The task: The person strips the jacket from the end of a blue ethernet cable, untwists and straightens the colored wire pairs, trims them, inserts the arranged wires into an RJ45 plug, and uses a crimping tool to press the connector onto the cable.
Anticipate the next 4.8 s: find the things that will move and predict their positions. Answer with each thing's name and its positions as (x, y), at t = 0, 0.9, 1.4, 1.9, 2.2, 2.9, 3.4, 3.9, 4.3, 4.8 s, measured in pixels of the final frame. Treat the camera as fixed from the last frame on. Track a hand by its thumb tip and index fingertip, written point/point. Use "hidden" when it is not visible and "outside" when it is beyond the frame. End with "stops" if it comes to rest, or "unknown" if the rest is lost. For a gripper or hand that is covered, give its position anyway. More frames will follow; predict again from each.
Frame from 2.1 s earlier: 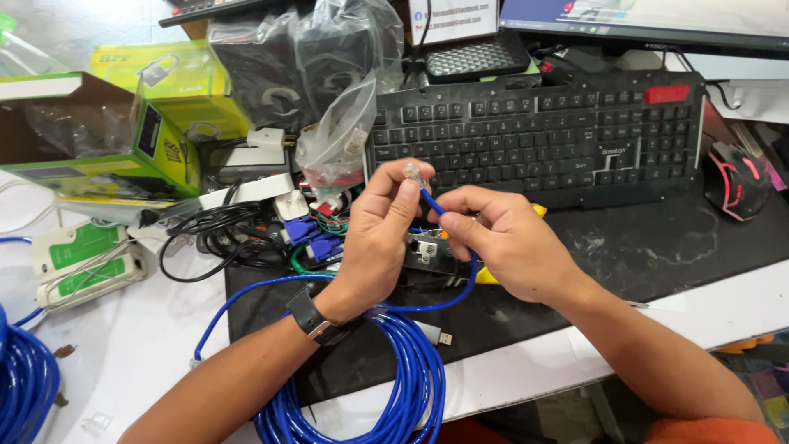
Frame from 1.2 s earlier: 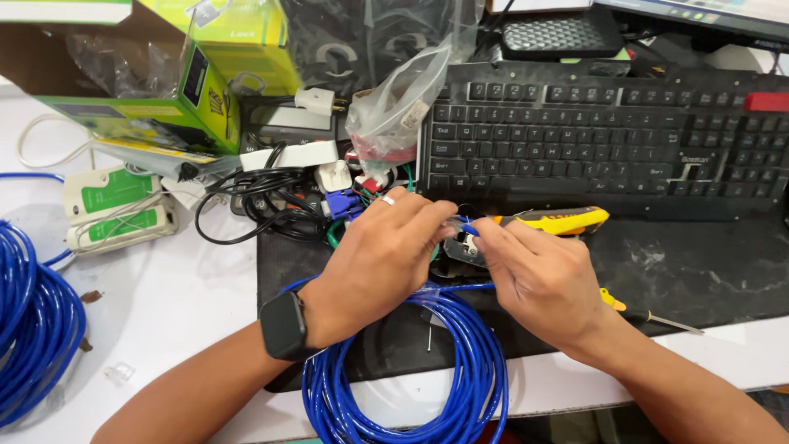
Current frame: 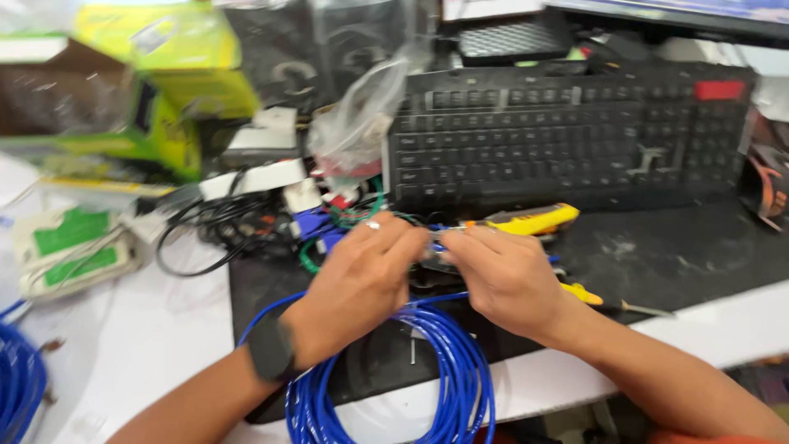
blue ethernet cable: (432, 321) (440, 325) (437, 326) (439, 328) (439, 326) (434, 326) (426, 326) (443, 349) (422, 326) (421, 322)
clear RJ45 plug: (433, 239) (440, 256) (435, 262) (432, 262) (430, 264) (437, 233) (466, 227) (494, 292) (455, 285) (451, 281)
left hand: (404, 267)/(423, 248) (414, 274)/(424, 264) (412, 282)/(421, 270) (411, 281)/(419, 270) (410, 285)/(418, 275) (435, 248)/(431, 229) (446, 243)/(462, 211) (477, 304)/(494, 278) (441, 284)/(453, 268) (435, 275)/(450, 264)
right hand: (451, 256)/(443, 239) (484, 267)/(457, 259) (459, 265)/(452, 263) (460, 274)/(452, 269) (463, 271)/(448, 266) (456, 239)/(450, 246) (480, 237)/(462, 225) (483, 270)/(474, 266) (478, 284)/(470, 266) (473, 296)/(466, 274)

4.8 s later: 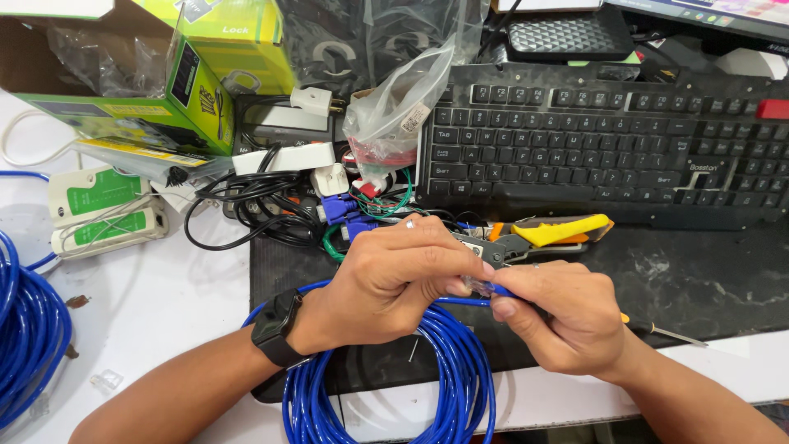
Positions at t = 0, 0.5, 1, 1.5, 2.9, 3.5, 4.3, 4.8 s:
blue ethernet cable: (444, 324) (447, 332) (439, 340) (435, 339) (443, 345) (448, 349) (449, 346) (448, 326)
clear RJ45 plug: (480, 286) (496, 270) (490, 257) (474, 247) (458, 276) (454, 281) (504, 217) (502, 212)
left hand: (465, 278)/(484, 269) (485, 273)/(509, 250) (489, 268)/(491, 239) (473, 251)/(482, 223) (430, 289)/(440, 281) (432, 297)/(438, 292) (507, 259)/(500, 203) (492, 164)/(505, 164)
right hand: (498, 303)/(494, 280) (506, 263)/(494, 258) (506, 266)/(485, 274) (490, 256)/(478, 275) (478, 276)/(477, 280) (483, 288)/(470, 284) (517, 234)/(497, 227) (540, 325)/(531, 222)

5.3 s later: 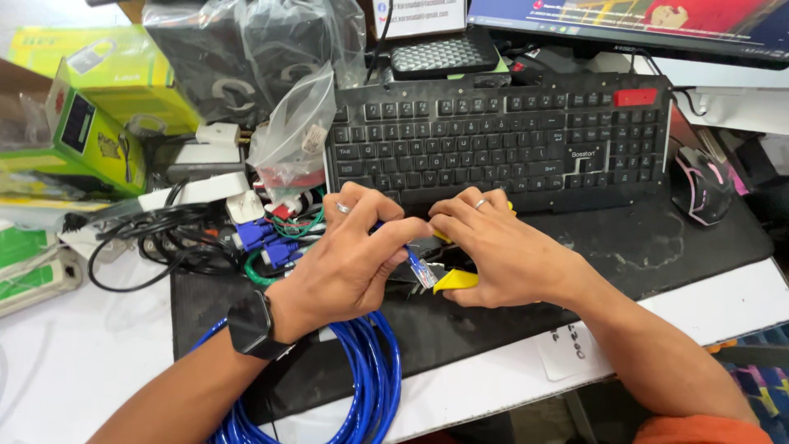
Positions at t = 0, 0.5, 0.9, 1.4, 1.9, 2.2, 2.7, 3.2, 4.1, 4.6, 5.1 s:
blue ethernet cable: (360, 328) (350, 309) (348, 309) (348, 310) (348, 315) (355, 314) (357, 316) (355, 315) (353, 319) (357, 315) (361, 320)
clear RJ45 plug: (424, 274) (403, 194) (397, 190) hidden hidden hidden hidden hidden hidden hidden hidden
yellow-handled crimping tool: (454, 260) (473, 207) (474, 216) (455, 232) (448, 238) (439, 248) (438, 256) (432, 258) (431, 267) (426, 238) (432, 237)
left hand: (398, 254)/(426, 230) (381, 196)/(390, 180) (378, 193)/(382, 182) (387, 202)/(390, 191) (384, 213)/(403, 198) (375, 218)/(399, 217) (366, 237)/(396, 229) (378, 214)/(380, 227) (376, 213)/(396, 213) (358, 194)/(390, 202) (359, 202)/(391, 207)
right hand: (453, 295)/(437, 230) (462, 253)/(488, 159) (462, 267)/(480, 180) (447, 280)/(445, 212) (444, 279)/(434, 226) (455, 280)/(422, 245) (449, 286)/(423, 248) (434, 298)/(402, 255) (441, 308)/(405, 258) (440, 270)/(461, 179) (461, 231)/(470, 185)

